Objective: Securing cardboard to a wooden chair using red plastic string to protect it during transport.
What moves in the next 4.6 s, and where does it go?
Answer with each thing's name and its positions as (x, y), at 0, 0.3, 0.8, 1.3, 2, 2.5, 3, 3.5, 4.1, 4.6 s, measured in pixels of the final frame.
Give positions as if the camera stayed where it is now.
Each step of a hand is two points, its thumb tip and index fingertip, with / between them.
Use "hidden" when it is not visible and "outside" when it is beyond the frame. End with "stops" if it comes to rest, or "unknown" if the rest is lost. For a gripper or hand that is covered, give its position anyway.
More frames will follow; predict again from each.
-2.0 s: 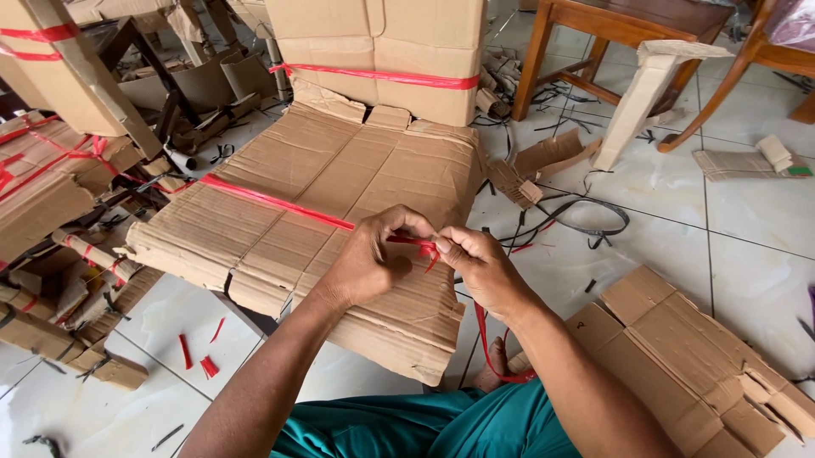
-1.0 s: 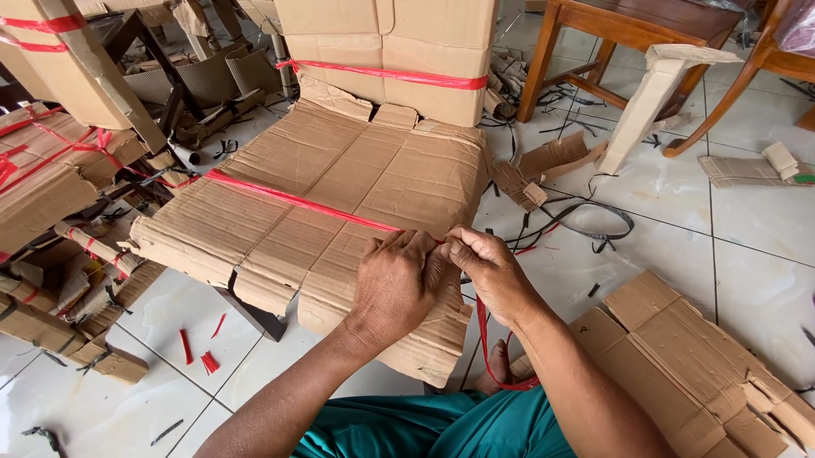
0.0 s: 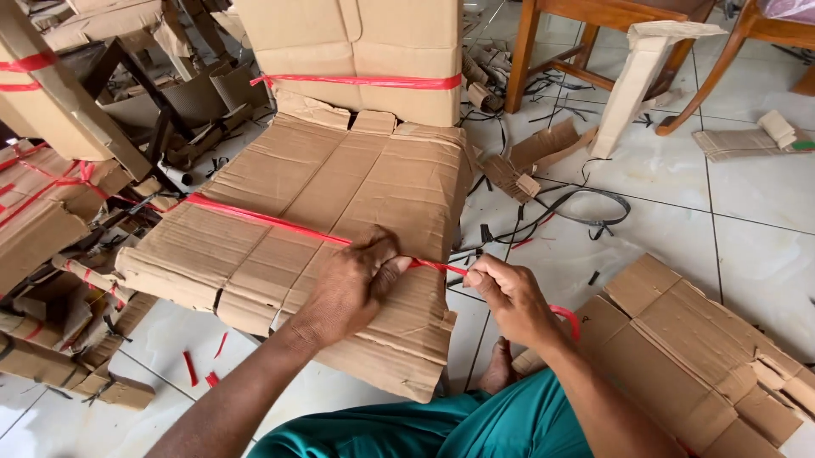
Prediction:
red plastic string: (439, 266) (477, 270) (470, 261) (476, 287) (476, 269) (465, 210) (463, 217) (451, 209) stops
left hand: (409, 255)/(399, 268) (456, 238)/(449, 260) (437, 254)/(419, 261) (449, 239)/(436, 255) (456, 283)/(459, 266) (452, 252)/(439, 265) (466, 258)/(456, 270) (447, 231)/(443, 246) (438, 261)/(432, 235) (431, 258)/(430, 232)
right hand: (471, 267)/(473, 290) (504, 250)/(489, 269) (488, 230)/(483, 258) (498, 265)/(489, 281) (510, 266)/(505, 287) (487, 254)/(476, 215) (454, 242)/(441, 234) (453, 252)/(450, 257) (459, 257)/(442, 248) (434, 260)/(432, 249)

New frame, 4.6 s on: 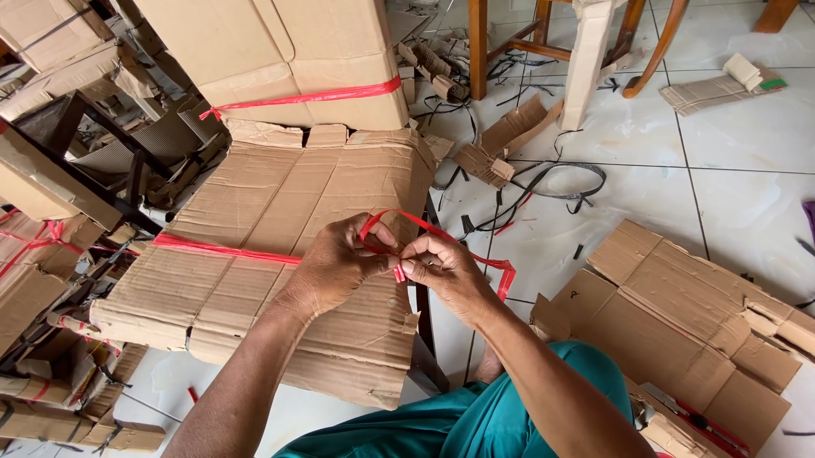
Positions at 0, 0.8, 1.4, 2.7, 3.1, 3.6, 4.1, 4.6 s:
red plastic string: (407, 220) (435, 249) (434, 274) (412, 289) (404, 236) (374, 259) (332, 319) (332, 319)
left hand: (394, 267)/(391, 241) (393, 269)/(406, 254) (387, 275)/(405, 250) (351, 284)/(352, 274) (375, 244)/(369, 258) (357, 277)/(354, 264) (257, 298)/(241, 259) (223, 278)/(230, 259)
right hand: (402, 267)/(400, 257) (399, 271)/(403, 258) (395, 261)/(401, 267) (421, 260)/(431, 278) (407, 257)/(417, 274) (442, 266)/(443, 283) (398, 354)/(378, 305) (345, 367)/(340, 318)

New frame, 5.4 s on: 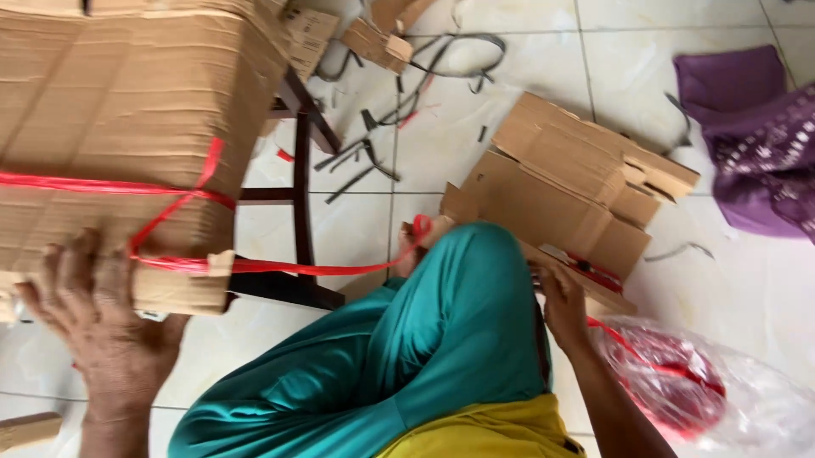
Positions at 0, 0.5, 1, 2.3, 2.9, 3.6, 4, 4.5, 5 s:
cardboard-wrapped wooden chair: (121, 146) (194, 133) (112, 125) (31, 148) stops
red plastic string: (261, 266) (261, 266) (261, 266) (154, 213) (170, 215) (174, 213) (194, 231) (207, 362) (283, 369)
red utility knife: (586, 270) (586, 270) (586, 270) (239, 230) (148, 209) (146, 204) (212, 222) (545, 201) (566, 259)
left hand: (210, 291)/(127, 242) (235, 227)/(150, 184) (201, 283)/(173, 207) (126, 252)/(95, 247) (166, 264)/(133, 263) (177, 260)/(145, 273) (165, 273)/(127, 287) (147, 359)/(144, 326) (234, 359)/(254, 342)
right hand: (541, 274)/(529, 263) (486, 331)/(492, 327) (591, 259)/(599, 246) (315, 224)/(281, 190) (246, 218)/(210, 172) (223, 223)/(198, 175) (278, 231)/(260, 196) (546, 223)/(557, 200) (385, 331)/(374, 261)

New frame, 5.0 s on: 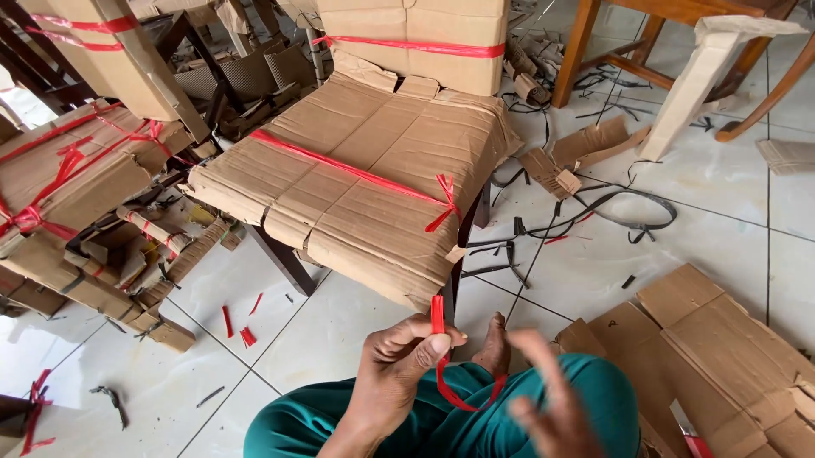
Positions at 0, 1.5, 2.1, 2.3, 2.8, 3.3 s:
cardboard-wrapped wooden chair: (363, 165) (366, 158) (411, 130) (413, 124) (421, 116) (421, 116)
red plastic string: (443, 375) (515, 224) (559, 180) (559, 169) (578, 241) (398, 410)
left hand: (444, 339)/(456, 337) (415, 262)/(405, 205) (495, 196)/(476, 149) (496, 195)/(479, 144) (482, 282)/(465, 248) (354, 391)/(385, 385)
right hand: (525, 398)/(524, 339) (475, 282)/(463, 266) (510, 210)/(532, 199) (512, 206)/(528, 198) (525, 269)/(526, 268) (444, 423)/(448, 423)

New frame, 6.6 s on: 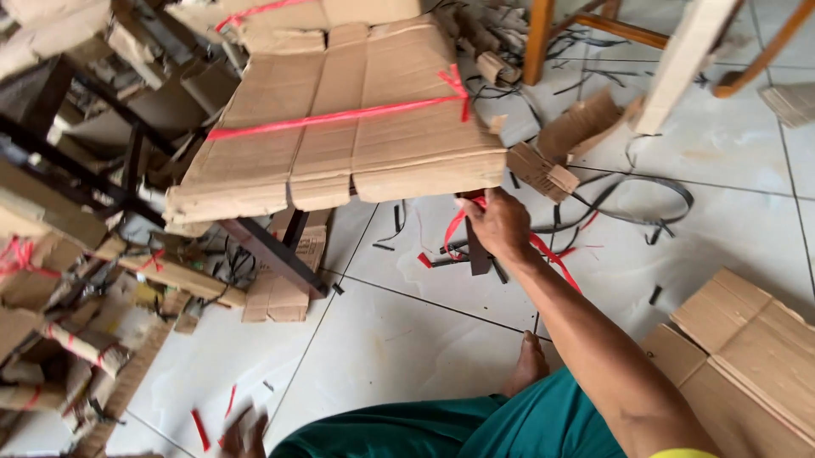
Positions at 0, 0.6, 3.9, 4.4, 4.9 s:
cardboard-wrapped wooden chair: (337, 114) (327, 114) (286, 90) stops
red plastic string: (490, 216) (472, 204) (449, 214) (334, 248) (251, 114)
left hand: (259, 391)/(243, 385) (247, 238)/(233, 237) (433, 214)/(402, 171) outside/(14, 407) outside
right hand: (460, 203)/(484, 192) (463, 195)/(474, 194) (459, 223)/(447, 209) (593, 118)/(600, 136) outside

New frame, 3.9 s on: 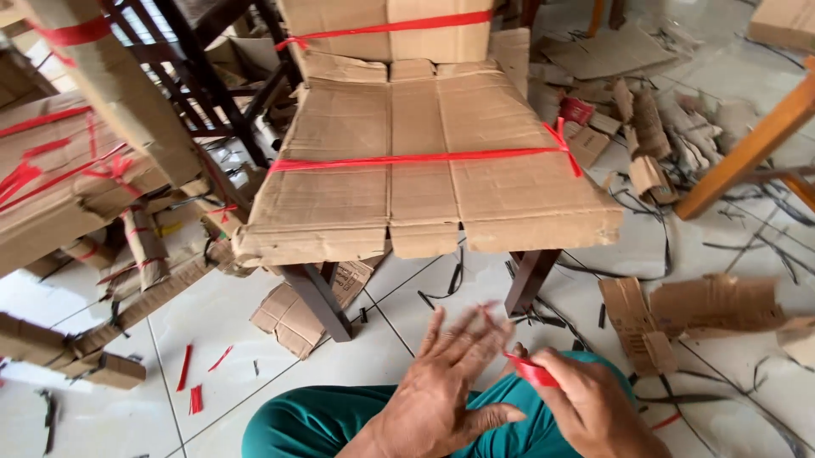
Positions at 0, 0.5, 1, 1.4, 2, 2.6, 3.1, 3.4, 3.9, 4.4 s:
red plastic string: (532, 370) (394, 311) (380, 154) (415, 153) (420, 133) (426, 123) (424, 124) (426, 125) (425, 138) (427, 144)
left hand: (520, 422)/(508, 327) (47, 340)/(60, 353) outside/(6, 221) (177, 199)/(186, 205) (263, 224)/(269, 227) (284, 295)/(305, 305) (288, 337)/(298, 348) (267, 337)/(292, 346) (235, 345)/(234, 333) (294, 298)/(293, 296)
right hand: (539, 389)/(533, 363) (762, 296)/(760, 323) outside (710, 106)/(693, 127) (613, 188)/(613, 192) (603, 252)/(607, 245) (603, 277)/(597, 274) (586, 282)/(584, 277) (585, 286)/(579, 284) (571, 299)/(563, 297)

